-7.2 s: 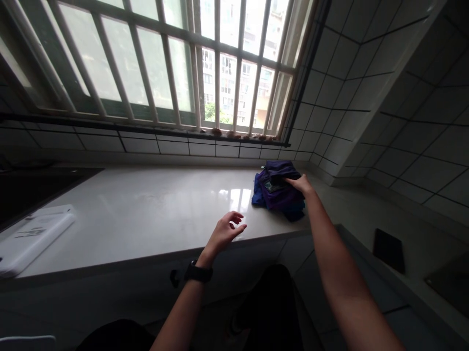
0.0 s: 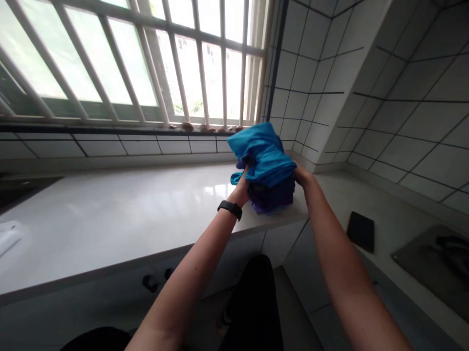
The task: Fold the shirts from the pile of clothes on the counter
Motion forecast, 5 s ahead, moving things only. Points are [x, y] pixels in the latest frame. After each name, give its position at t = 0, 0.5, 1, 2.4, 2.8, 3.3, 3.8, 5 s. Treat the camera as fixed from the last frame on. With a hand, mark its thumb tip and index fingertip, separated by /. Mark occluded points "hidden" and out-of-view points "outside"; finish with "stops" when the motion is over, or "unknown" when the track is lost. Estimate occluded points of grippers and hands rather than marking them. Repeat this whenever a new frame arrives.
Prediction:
turquoise T-shirt: [262, 156] [261, 174] [265, 173] [193, 222] [189, 203] [193, 188] [200, 190] [200, 196]
left hand: [252, 160]/[258, 161] [253, 184]/[256, 186] [259, 213]/[256, 213] [168, 223]/[169, 219] [164, 183]/[169, 180] [170, 188]/[167, 176] [180, 192]/[177, 187] [176, 195]/[176, 184]

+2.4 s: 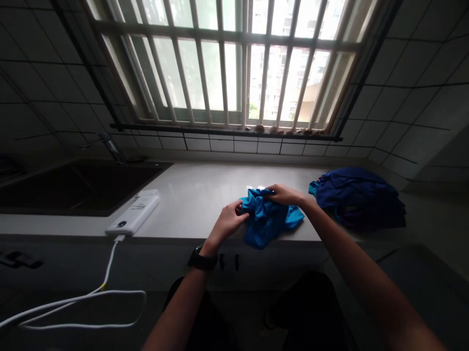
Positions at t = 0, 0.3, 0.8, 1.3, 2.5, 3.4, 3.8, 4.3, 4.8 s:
turquoise T-shirt: [268, 216] [261, 197] [272, 185] [273, 187] [273, 193] [265, 194] [259, 196] [262, 196] [258, 198]
left hand: [250, 211]/[249, 208] [243, 176]/[247, 174] [251, 181]/[247, 170] [254, 186]/[251, 181] [251, 188]/[252, 178] [250, 182]/[245, 167] [234, 183]/[239, 180] [239, 175]/[237, 174] [247, 183]/[250, 177]
right hand: [263, 196]/[263, 199] [261, 178]/[259, 177] [282, 164]/[275, 162] [275, 173]/[267, 172] [282, 168]/[278, 174] [279, 171]/[278, 169] [275, 203]/[265, 189] [291, 170]/[294, 164] [261, 199]/[257, 182]

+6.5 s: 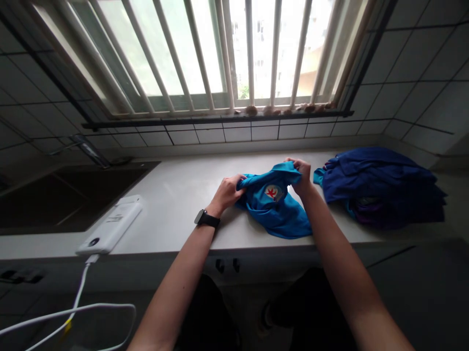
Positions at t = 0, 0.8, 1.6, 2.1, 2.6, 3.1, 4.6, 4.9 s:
turquoise T-shirt: [274, 200] [271, 198] [260, 197] [264, 197] [263, 203] [259, 210] [254, 226] [252, 226]
left hand: [246, 187]/[248, 183] [238, 187]/[243, 184] [223, 170]/[223, 171] [242, 185]/[241, 187] [239, 180]/[233, 191] [227, 198]/[216, 202] [211, 196]/[210, 196] [234, 197]/[233, 189]
right hand: [287, 155]/[288, 166] [279, 167]/[281, 162] [282, 168]/[284, 166] [288, 156]/[291, 167] [284, 169]/[282, 168] [293, 179]/[296, 178] [260, 193]/[258, 186] [259, 193]/[258, 186]

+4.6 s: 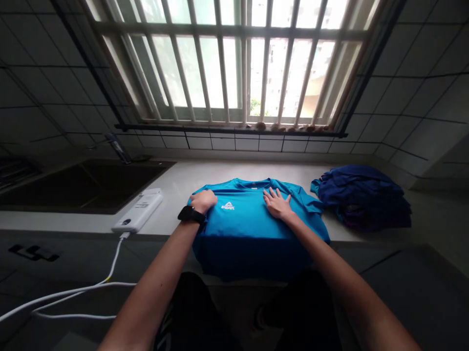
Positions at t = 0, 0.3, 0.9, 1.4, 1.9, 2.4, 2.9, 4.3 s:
left hand: [221, 195]/[220, 195] [241, 197]/[240, 191] unknown
right hand: [264, 196]/[262, 190] [263, 196]/[263, 190] [310, 198]/[314, 202] [294, 186]/[299, 182] [314, 191]/[312, 191] [307, 184]/[313, 174] [299, 180]/[296, 182] [274, 197]/[274, 193]

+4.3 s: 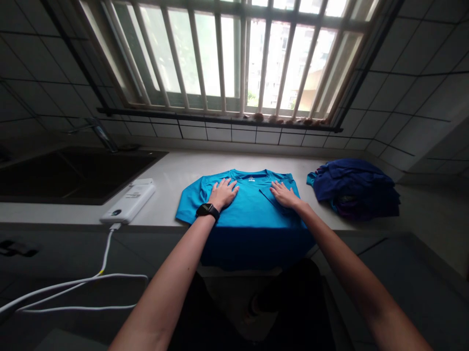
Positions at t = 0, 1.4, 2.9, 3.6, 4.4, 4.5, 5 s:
left hand: [237, 187]/[237, 182] [192, 196]/[185, 193] [208, 191]/[207, 190] [207, 179]/[210, 181] [220, 181]/[218, 178] [217, 176]/[218, 175] [206, 220]/[217, 219]
right hand: [271, 189]/[270, 185] [277, 186]/[278, 180] [276, 186]/[276, 180] [276, 178]/[277, 173] [276, 182]/[274, 180] [279, 178]/[276, 177] [290, 212]/[289, 213]

